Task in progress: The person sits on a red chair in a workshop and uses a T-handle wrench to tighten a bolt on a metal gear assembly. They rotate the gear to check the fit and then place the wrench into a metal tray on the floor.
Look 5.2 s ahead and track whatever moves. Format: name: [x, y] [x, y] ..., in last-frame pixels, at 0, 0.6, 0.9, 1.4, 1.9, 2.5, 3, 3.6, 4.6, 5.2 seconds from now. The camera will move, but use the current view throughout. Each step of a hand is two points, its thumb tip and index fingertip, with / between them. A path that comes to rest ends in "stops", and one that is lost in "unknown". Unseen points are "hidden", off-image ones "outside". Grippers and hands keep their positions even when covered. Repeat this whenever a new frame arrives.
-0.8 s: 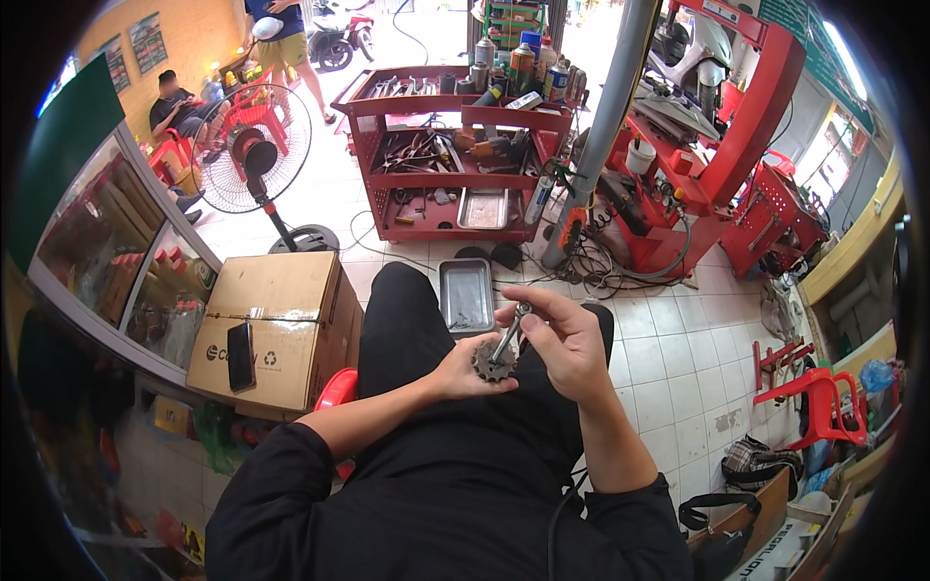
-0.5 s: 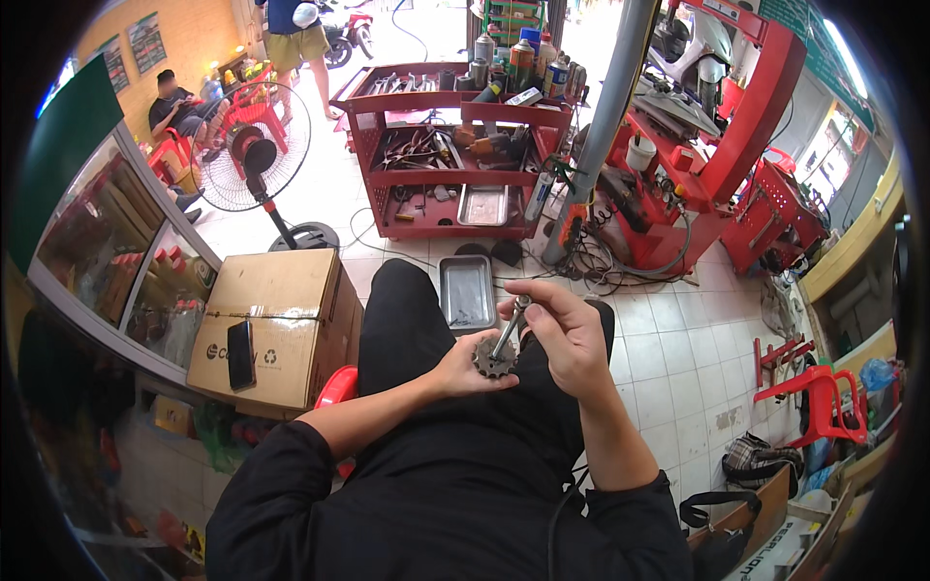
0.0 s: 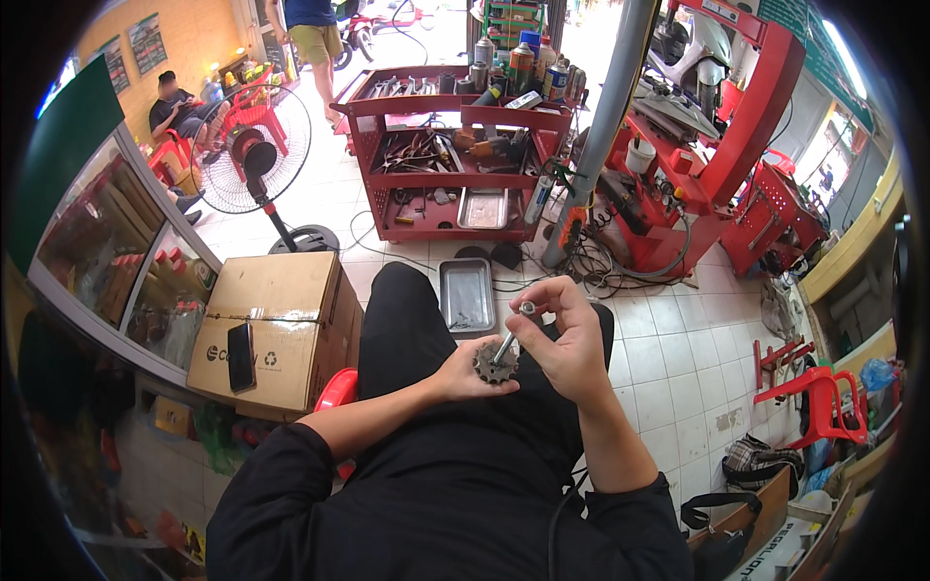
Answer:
left hand: [517, 389]/[512, 361] [517, 386]/[512, 358] [515, 387]/[509, 359] [514, 394]/[513, 365] [519, 398]/[521, 363] [520, 384]/[521, 346] [519, 384]/[523, 340] [520, 381]/[521, 342] stops
right hand: [520, 316]/[518, 283] [526, 317]/[513, 293] [517, 323]/[507, 286] [512, 332]/[504, 303] [528, 315]/[522, 295] [536, 304]/[530, 282] [539, 305]/[531, 284] [537, 306]/[532, 280] [529, 312]/[526, 285] [529, 312]/[525, 283]

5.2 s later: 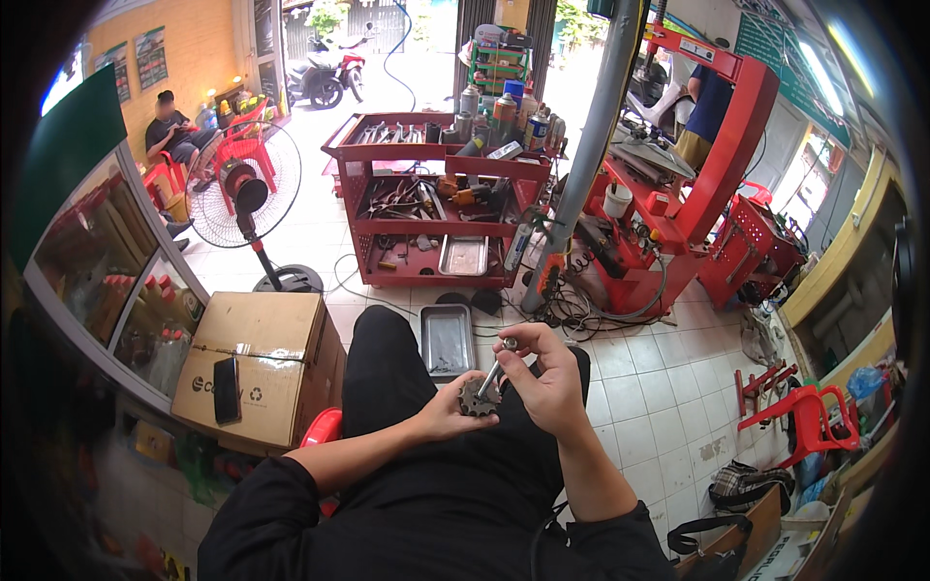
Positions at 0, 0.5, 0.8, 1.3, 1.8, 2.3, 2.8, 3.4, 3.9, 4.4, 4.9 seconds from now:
metal gear with long bolt shaft: [481, 394] [480, 394] [481, 392] [482, 394] [481, 394] [489, 394] [488, 360] [490, 337] [481, 337] [480, 340] [469, 341]
left hand: [496, 421]/[494, 385] [496, 421]/[494, 385] [495, 421]/[494, 384] [495, 421]/[494, 385] [496, 424]/[494, 386] [489, 429]/[494, 382] [494, 400]/[489, 354] [222, 464]/[251, 450] unknown
right hand: [505, 356]/[501, 330] [503, 357]/[503, 330] [502, 358]/[503, 332] [503, 353]/[506, 331] [496, 354]/[509, 343] [499, 354]/[513, 343] [494, 310]/[509, 305] [491, 290]/[506, 287] stops

